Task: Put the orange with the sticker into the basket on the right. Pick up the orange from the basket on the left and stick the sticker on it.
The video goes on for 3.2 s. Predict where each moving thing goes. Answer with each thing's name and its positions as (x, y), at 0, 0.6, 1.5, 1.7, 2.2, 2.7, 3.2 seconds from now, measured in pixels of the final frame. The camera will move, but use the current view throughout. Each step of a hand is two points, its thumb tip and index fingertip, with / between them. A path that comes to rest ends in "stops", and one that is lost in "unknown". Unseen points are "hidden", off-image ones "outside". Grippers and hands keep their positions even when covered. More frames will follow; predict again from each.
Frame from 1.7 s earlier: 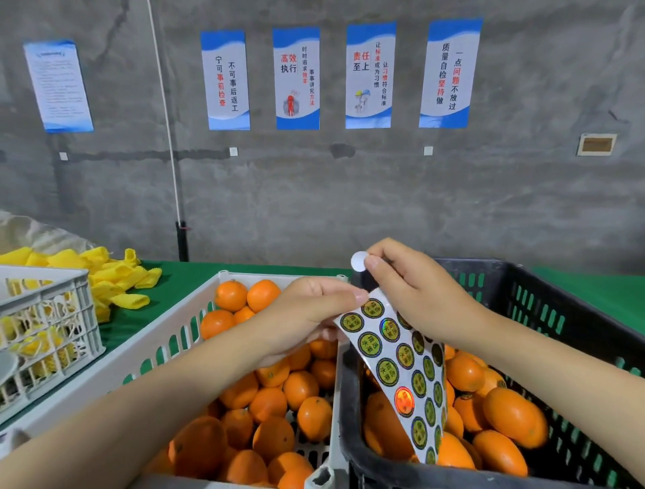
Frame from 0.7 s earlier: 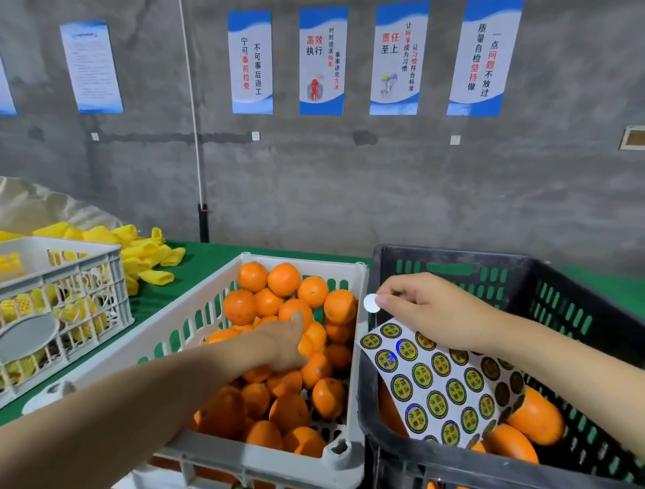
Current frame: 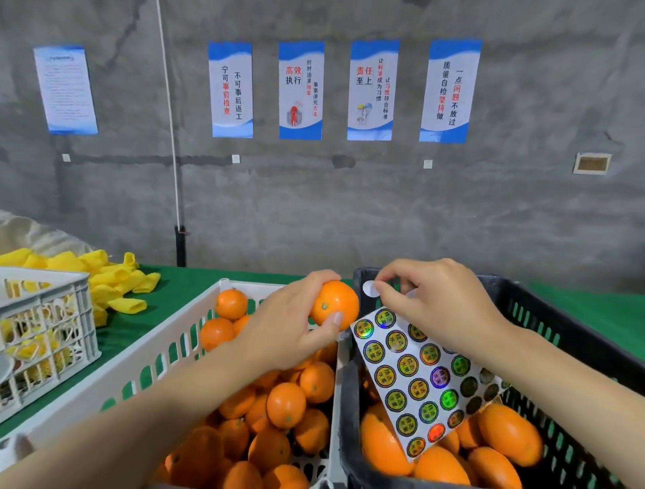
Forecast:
sheet of round holographic stickers: (423, 378) (425, 395) (432, 367) (456, 367) (444, 369) (389, 340) (390, 346)
orange: (335, 305) (340, 303) (342, 296) (367, 325) hidden hidden hidden
round sticker: (371, 288) (354, 289) (358, 280) hidden hidden hidden hidden
left hand: (341, 314)/(339, 276) (347, 308)/(341, 272) (350, 301)/(343, 272) (365, 303)/(370, 304) (383, 316)/(381, 285) (358, 301)/(370, 301) (345, 295)/(368, 299)
right hand: (376, 281)/(378, 290) (357, 290)/(356, 323) (390, 255)/(427, 294) (399, 258)/(438, 294) (383, 266)/(426, 303) (377, 285)/(373, 279) (373, 292)/(367, 286)

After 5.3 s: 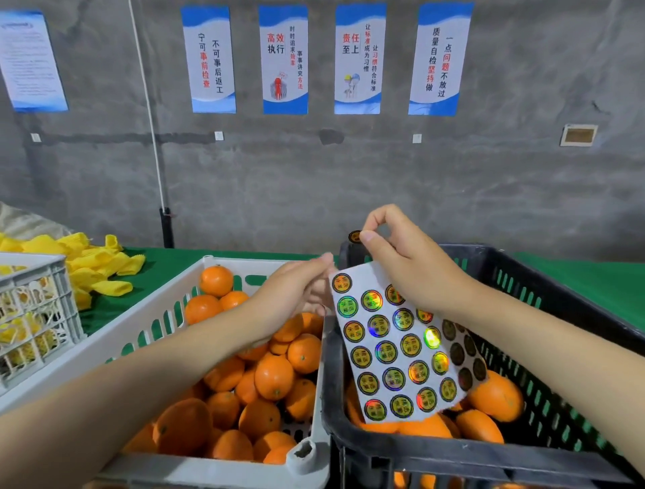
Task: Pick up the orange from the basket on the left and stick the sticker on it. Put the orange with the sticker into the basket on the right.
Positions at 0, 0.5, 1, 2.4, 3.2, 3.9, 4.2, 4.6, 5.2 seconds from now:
sheet of round holographic stickers: (401, 345) (424, 374) (428, 377) (417, 328) (399, 327) (390, 334) (387, 337) (391, 340) (404, 346)
orange: (274, 377) (284, 341) (294, 306) (359, 287) hidden hidden hidden hidden hidden
round sticker: (356, 237) (346, 284) (347, 292) hidden hidden hidden hidden hidden hidden
round sticker: hidden hidden hidden (375, 249) (353, 269) stops
right hand: (363, 231)/(365, 239) (348, 273)/(350, 281) (346, 283)/(347, 289) (379, 220)/(389, 235) (375, 236)/(374, 228) (350, 269)/(343, 253) (352, 266)/(343, 250) (355, 259)/(351, 261) (355, 258)/(357, 267)

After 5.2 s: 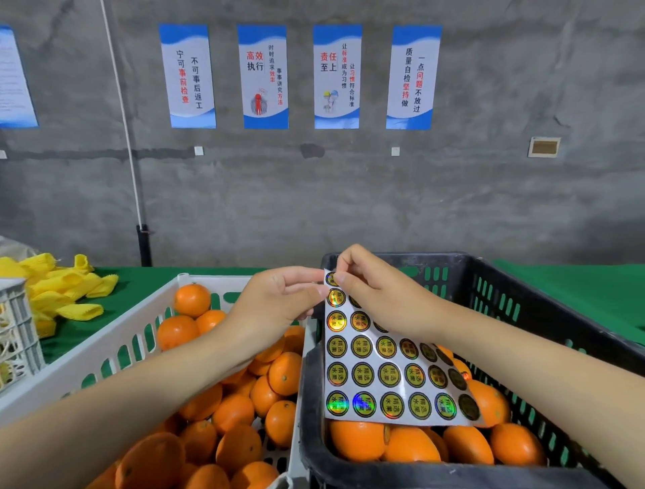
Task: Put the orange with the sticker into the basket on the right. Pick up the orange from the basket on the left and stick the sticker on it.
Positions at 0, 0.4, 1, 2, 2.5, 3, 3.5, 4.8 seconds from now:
sheet of round holographic stickers: (388, 361) (375, 354) (399, 367) (438, 394) (423, 389) (415, 385) (422, 367) (376, 351)
orange: hidden hidden hidden (267, 340) (298, 293) (308, 296) (319, 295) hidden
round sticker: (332, 278) (337, 265) (345, 245) (328, 323) (325, 303) (327, 292) (333, 288) hidden
left hand: (325, 285)/(336, 278) (318, 288)/(329, 284) (337, 294)/(346, 289) (278, 350)/(271, 319) (309, 322)/(303, 259) (324, 325)/(314, 266) (336, 320)/(325, 264) (330, 289)/(340, 314)
right hand: (334, 272)/(337, 281) (329, 282)/(330, 289) (348, 239)/(349, 247) (328, 313)/(327, 319) (327, 296)/(329, 300) (326, 285)/(330, 288) (336, 277)/(358, 286) (343, 261)/(346, 263)

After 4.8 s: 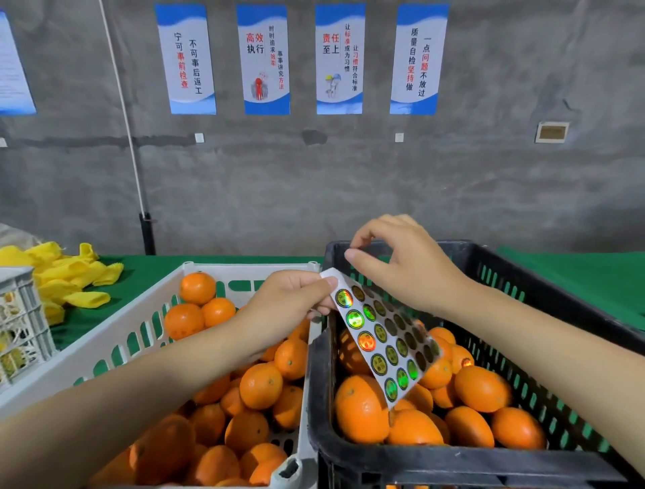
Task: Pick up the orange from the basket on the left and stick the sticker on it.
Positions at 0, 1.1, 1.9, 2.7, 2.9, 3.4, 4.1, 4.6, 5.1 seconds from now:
sheet of round holographic stickers: (381, 338) (361, 333) (357, 332) (388, 349) (387, 351) (377, 364) (384, 365) (389, 348) (378, 355)
orange: (261, 386) (261, 386) (261, 386) (261, 386) (261, 386) (266, 337) (272, 274) (318, 266) (315, 268)
round sticker: hidden hidden (346, 255) (354, 265) (351, 276) (338, 292) (340, 298) (351, 265) (336, 264)
left hand: (335, 277)/(346, 302) (328, 280)/(337, 297) (315, 284)/(318, 305) (318, 285)/(325, 300) (304, 264)/(304, 297) unknown
right hand: (349, 250)/(351, 251) (329, 289)/(325, 292) (352, 242)/(352, 263) (358, 251)/(361, 274) (355, 262)/(363, 285) (341, 280)/(349, 301) (339, 287)/(346, 303) (351, 255)/(353, 266) (337, 255)/(349, 287)

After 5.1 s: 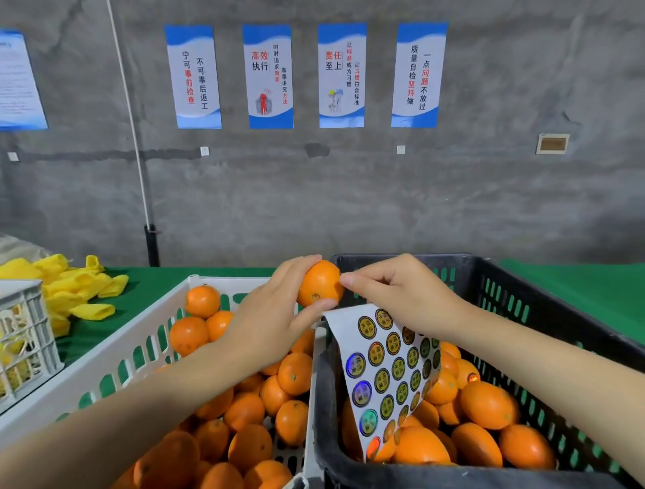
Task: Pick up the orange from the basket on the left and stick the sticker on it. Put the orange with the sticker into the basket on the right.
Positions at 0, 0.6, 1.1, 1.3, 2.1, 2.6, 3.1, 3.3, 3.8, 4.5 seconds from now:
sheet of round holographic stickers: (383, 371) (389, 365) (394, 349) (400, 349) (364, 333) (362, 347) (364, 347) (367, 349) (366, 346) (405, 364)
orange: (321, 284) (317, 281) (407, 367) (455, 414) stops
round sticker: (341, 279) (335, 266) hidden hidden hidden hidden hidden hidden hidden hidden
left hand: (333, 299)/(321, 251) (324, 285)/(309, 251) (376, 338)/(395, 298) (342, 320)/(360, 317) (329, 291)/(347, 299) (337, 295)/(351, 303) (336, 296)/(345, 304) (332, 296)/(336, 298) (336, 298)/(331, 305) (352, 305)/(359, 301)
right hand: (342, 271)/(354, 302) (361, 279)/(348, 292) (375, 261)/(386, 285) (378, 266)/(382, 289) (342, 299)/(338, 278) (342, 299)/(339, 309) (340, 300)/(339, 314) (340, 303)/(342, 317) (349, 298)/(372, 321) (351, 267)/(357, 296)

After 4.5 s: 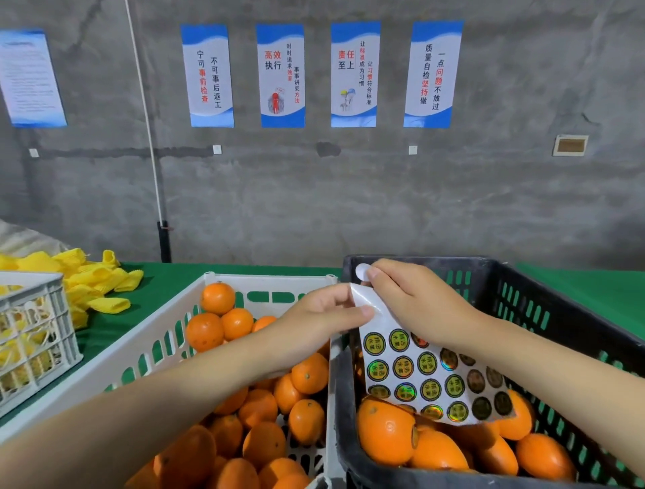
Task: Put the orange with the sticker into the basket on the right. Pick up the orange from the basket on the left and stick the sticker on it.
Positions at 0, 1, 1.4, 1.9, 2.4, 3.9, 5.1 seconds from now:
sheet of round holographic stickers: (423, 368) (421, 368) (420, 359) (414, 341) (412, 353) (402, 322) (375, 293)
orange: (309, 373) (310, 373) (311, 291) (339, 298) (339, 297) (427, 394) (427, 394)
round sticker: (363, 271) (349, 303) (364, 293) (364, 276) (353, 276) hidden hidden
left hand: (370, 307)/(376, 303) (315, 376)/(318, 348) (325, 303)/(306, 269) (351, 324)/(340, 266) (355, 321)/(340, 266) (348, 304)/(361, 307) (361, 284)/(357, 263)
right hand: (369, 269)/(374, 298) (351, 294)/(358, 312) (364, 285)/(367, 297) (362, 270)/(367, 274) (362, 288)/(341, 269) (398, 233)/(391, 253) (365, 262)/(362, 277)

